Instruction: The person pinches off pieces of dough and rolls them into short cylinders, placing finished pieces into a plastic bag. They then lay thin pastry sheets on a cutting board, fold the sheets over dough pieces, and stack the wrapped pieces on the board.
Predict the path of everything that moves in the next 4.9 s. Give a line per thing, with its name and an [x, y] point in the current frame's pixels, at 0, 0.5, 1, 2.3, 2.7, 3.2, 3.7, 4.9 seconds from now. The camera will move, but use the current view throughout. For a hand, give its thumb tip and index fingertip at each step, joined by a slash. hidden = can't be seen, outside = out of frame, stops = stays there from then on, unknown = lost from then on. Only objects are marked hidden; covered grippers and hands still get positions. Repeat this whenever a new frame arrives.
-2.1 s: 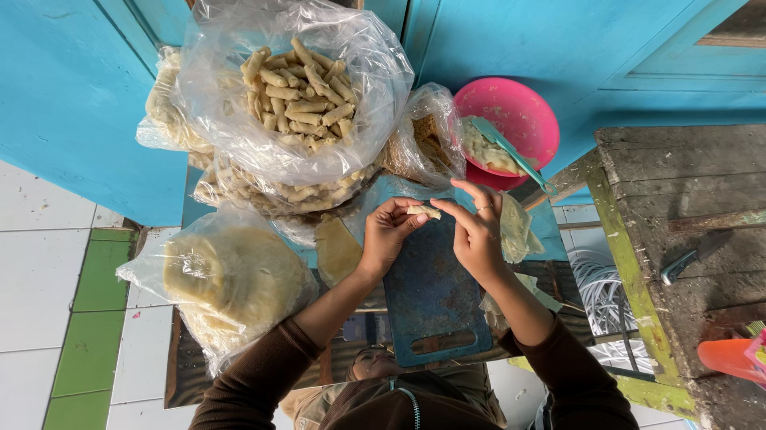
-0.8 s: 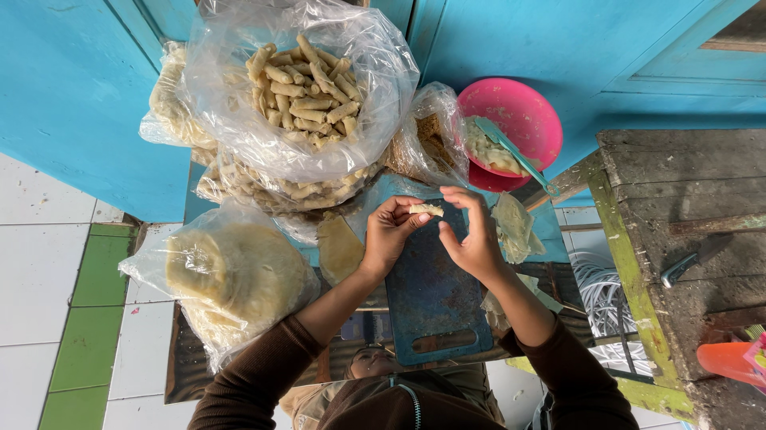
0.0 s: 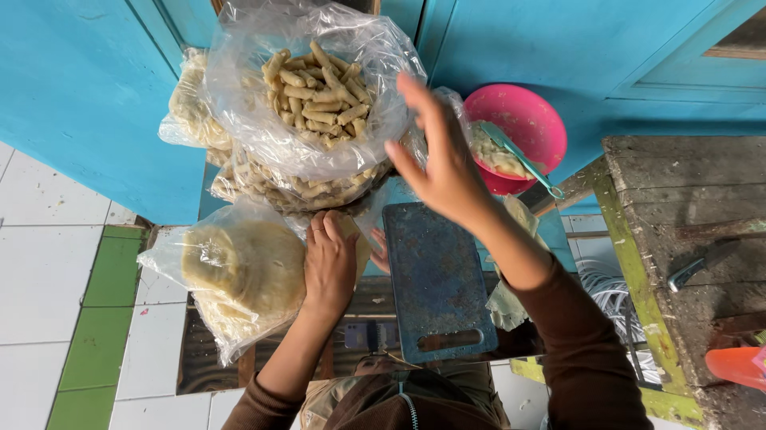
stack of thin pastry sheets: [354, 242] [361, 227] [395, 199] [412, 218] [417, 227] [394, 219] [381, 219] [383, 219]
thin pastry sheet: hidden hidden hidden hidden hidden [438, 211] [437, 211] [430, 225]
left hand: [357, 236]/[338, 212] [365, 225]/[351, 217] [376, 192]/[396, 188] [426, 244]/[406, 195] [417, 229]/[422, 207] [370, 214]/[387, 198] [353, 214]/[366, 203] [357, 217]/[372, 200]
right hand: [391, 146]/[411, 84] [461, 217]/[451, 189] [401, 229]/[403, 201] [424, 223]/[422, 213] [427, 224]/[425, 217] [469, 190]/[453, 191] [434, 218]/[435, 214] [445, 224]/[457, 210]

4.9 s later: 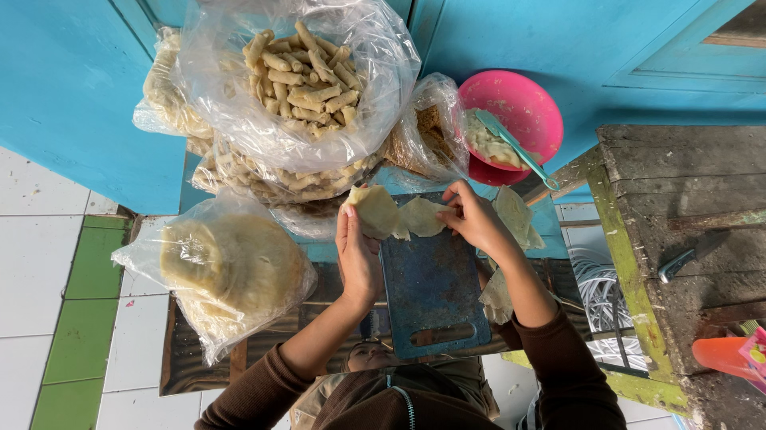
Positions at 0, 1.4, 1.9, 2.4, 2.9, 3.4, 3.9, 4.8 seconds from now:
stack of thin pastry sheets: [375, 210] [391, 210] [374, 206] [379, 207] [390, 211] [396, 212] [405, 222] [374, 209]
thin pastry sheet: hidden [438, 204] [423, 215] [426, 215] hidden hidden hidden hidden
thin pastry sheet: hidden hidden hidden hidden [416, 211] [434, 218] [419, 219] [427, 224]
left hand: [347, 209]/[362, 191] [369, 208]/[384, 203] [353, 207]/[362, 193] [356, 209]/[368, 195] [374, 220]/[395, 208] [382, 216]/[399, 206] [408, 225]/[422, 222] [357, 208]/[374, 200]
right hand: [437, 215]/[449, 201] [469, 185]/[458, 185] [428, 229]/[420, 215] [419, 243]/[423, 218] [424, 215]/[426, 210] [449, 204]/[453, 197] [433, 217]/[428, 213] [485, 201]/[483, 198]

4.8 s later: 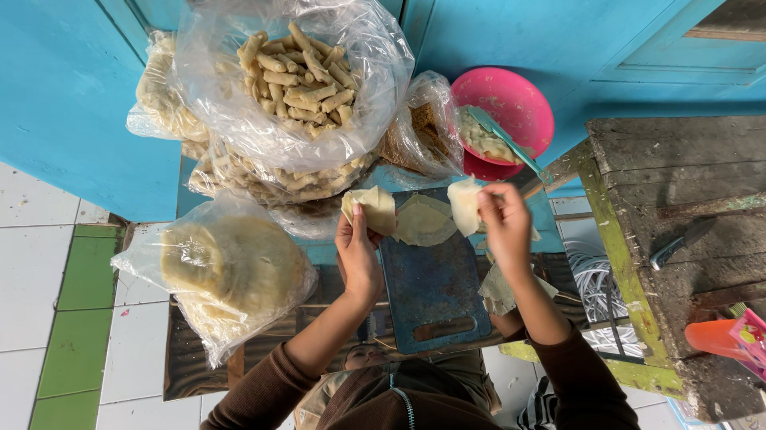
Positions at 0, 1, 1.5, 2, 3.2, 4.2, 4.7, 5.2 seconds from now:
stack of thin pastry sheets: [371, 209] [370, 209] [371, 209] [413, 222] [414, 220] [416, 230] [420, 223] [420, 223]
thin pastry sheet: [466, 205] [421, 222] [421, 225] hidden hidden hidden hidden hidden
thin pastry sheet: hidden hidden hidden hidden [462, 251] [462, 262] [445, 259] [422, 248]
left hand: [353, 209]/[370, 200] [353, 208]/[368, 198] [354, 209]/[367, 200] [394, 223]/[411, 219] [397, 212]/[396, 213] [400, 253]/[378, 242] [444, 275]/[446, 265] [410, 254]/[396, 252]
right hand: [480, 198]/[478, 195] [429, 235]/[414, 228] [421, 252]/[412, 239] [429, 232]/[430, 218] [450, 226]/[450, 221] [435, 247]/[443, 240] [452, 256]/[440, 235] [427, 256]/[426, 233]

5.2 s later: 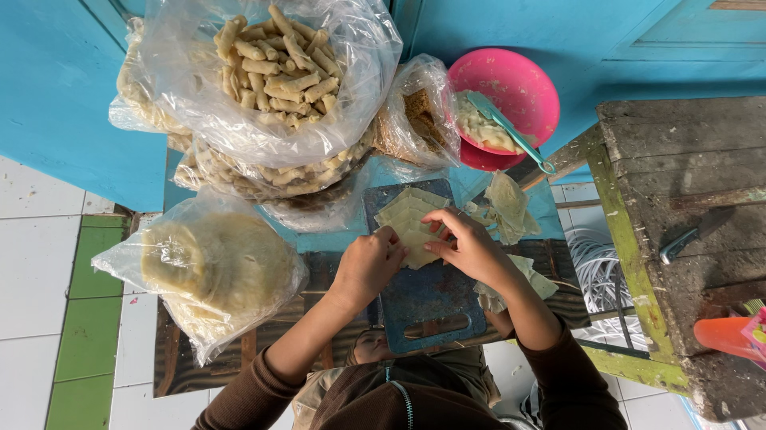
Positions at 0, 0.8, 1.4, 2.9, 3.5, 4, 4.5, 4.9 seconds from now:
torn pastry sheet: [536, 282] [536, 282] [502, 266] [539, 255] [419, 247] [423, 245] [431, 255] [419, 245]
left hand: [408, 246]/[394, 243] [400, 234]/[383, 231] [409, 235]/[400, 231] [425, 245]/[418, 239] [418, 245]/[417, 229] [426, 251]/[419, 238] [421, 247]/[423, 246] [411, 240]/[414, 229]
right hand: [425, 248]/[424, 225] [531, 259]/[534, 252] [518, 246]/[525, 244] [550, 252]/[551, 233] [434, 248]/[431, 230] [431, 250]/[431, 239] [441, 254]/[443, 247] [518, 258]/[527, 244]

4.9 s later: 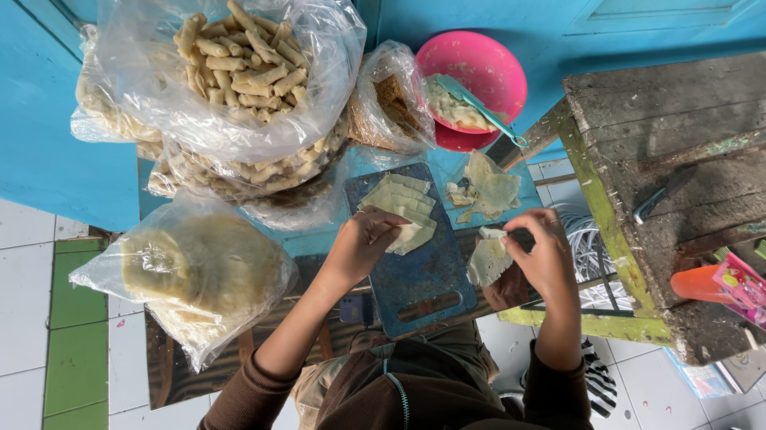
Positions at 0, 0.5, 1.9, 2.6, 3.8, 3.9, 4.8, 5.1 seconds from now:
torn pastry sheet: [407, 233] [396, 245] [405, 239] stops
turquoise spatula: [478, 106] [478, 106] [473, 101] [476, 105] [484, 100] [481, 121] [442, 220] [464, 206]
left hand: [399, 230]/[401, 220] [387, 241]/[379, 218] [421, 205]/[426, 191] [468, 149]/[437, 111] [470, 155]/[453, 133] [418, 196]/[416, 181] [384, 234]/[376, 216] [384, 232]/[376, 215]
right hand: [505, 237]/[511, 222] [399, 242]/[400, 222] [510, 125]/[503, 99] [505, 128]/[495, 111] [527, 127]/[517, 109] [530, 163]/[521, 143] [497, 219]/[479, 208] [522, 199]/[505, 188]

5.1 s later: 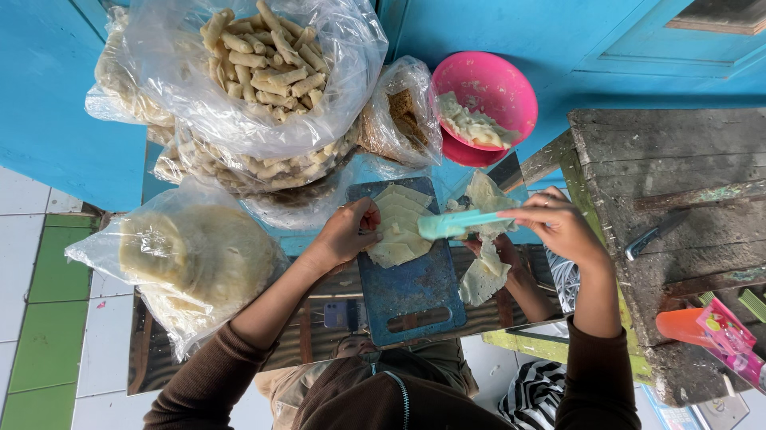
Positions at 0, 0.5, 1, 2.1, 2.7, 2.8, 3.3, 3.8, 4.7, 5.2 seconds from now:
turquoise spatula: [461, 222] [437, 221] [438, 214] [437, 214] [438, 196] [437, 193] [438, 186] [435, 195] [450, 178] [446, 186]
left hand: [380, 239]/[373, 221] [384, 238]/[374, 219] [385, 239]/[375, 221] [387, 241]/[377, 222] [388, 239]/[380, 221] [388, 240]/[381, 221] [389, 240]/[381, 221] [390, 240]/[383, 221] stops
right hand: [518, 221]/[503, 209] [487, 222]/[473, 218] [485, 222]/[474, 211] [485, 224]/[478, 210] [480, 202]/[475, 192] [479, 199]/[474, 190] [481, 192]/[477, 182] [486, 207]/[470, 194] [502, 197]/[493, 181] [498, 207]/[488, 190]

